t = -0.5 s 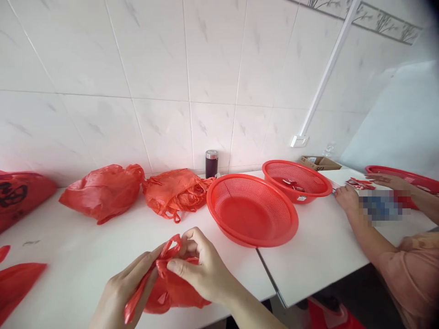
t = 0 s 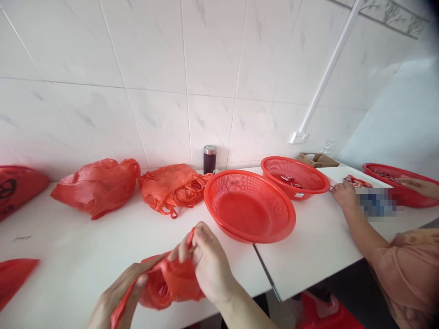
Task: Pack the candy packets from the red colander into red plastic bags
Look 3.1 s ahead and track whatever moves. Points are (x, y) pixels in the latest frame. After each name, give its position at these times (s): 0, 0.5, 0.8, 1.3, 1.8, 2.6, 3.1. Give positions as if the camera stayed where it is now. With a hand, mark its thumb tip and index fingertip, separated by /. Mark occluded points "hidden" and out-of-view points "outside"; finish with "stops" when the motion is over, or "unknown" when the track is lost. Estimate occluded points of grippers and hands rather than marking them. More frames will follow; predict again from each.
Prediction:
red plastic bag: (171, 280) (164, 281) (172, 280) (167, 268) (169, 263) (177, 264) (89, 285)
left hand: (142, 276)/(155, 260) (137, 267)/(147, 259) (159, 250)/(165, 250) (143, 251)/(151, 255) (143, 252)/(147, 253) (172, 253)/(178, 245) (101, 257)/(97, 259)
right hand: (199, 228)/(197, 245) (186, 254)/(187, 241) (192, 255)/(191, 234) (193, 232)/(193, 218) (196, 224)/(196, 216) (194, 226)/(199, 211) (182, 238)/(172, 230)

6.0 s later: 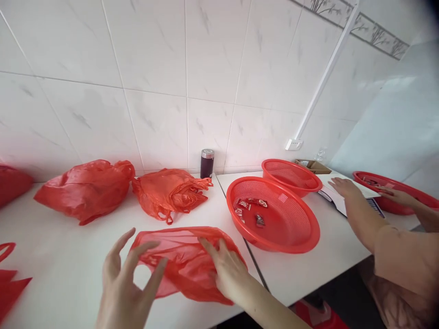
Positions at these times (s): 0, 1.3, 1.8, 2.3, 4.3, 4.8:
red plastic bag: (187, 263) hidden hidden (215, 262) hidden (203, 267)
red plastic colander: (272, 214) (272, 214) (272, 214) (272, 214) (254, 194) (239, 190)
handful of red candy packets: (248, 207) (248, 207) (242, 209) (247, 194) (214, 254) (214, 254)
right hand: (218, 273)/(202, 238) (252, 207)/(256, 191) (241, 222)/(237, 206) (242, 211)/(238, 202) (245, 217)/(235, 207) (233, 250)/(230, 239)

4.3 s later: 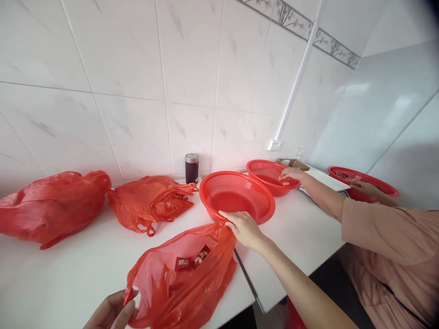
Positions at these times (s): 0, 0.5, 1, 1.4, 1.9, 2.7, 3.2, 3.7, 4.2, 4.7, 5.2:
red plastic bag: hidden (187, 279) (196, 277) (166, 263) (153, 300) (162, 280) (167, 298) (169, 279) (178, 255) stops
red plastic colander: (237, 197) (224, 192) stops
handful of red candy packets: (193, 260) (193, 260) (204, 268) hidden hidden hidden hidden hidden hidden (180, 263) (179, 264)
right hand: (229, 221)/(219, 212) (219, 256)/(215, 246) (235, 237)/(236, 239) (240, 188)/(242, 184) (165, 227)/(160, 222) (172, 227)/(163, 221) (172, 251)/(184, 257) (187, 249)/(197, 244) (194, 233)/(196, 231) (199, 233)/(203, 231) (204, 235)/(204, 232)

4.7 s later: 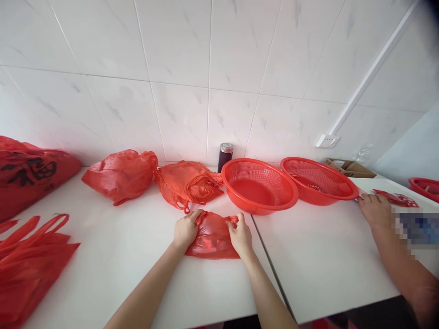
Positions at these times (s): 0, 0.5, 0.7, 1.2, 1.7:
red plastic bag: (212, 237) (211, 237) (211, 238) (201, 247) (201, 247)
left hand: (200, 219)/(202, 213) (197, 219)/(204, 213) (200, 215)/(202, 215) (182, 224)/(184, 234) (173, 226)/(174, 236)

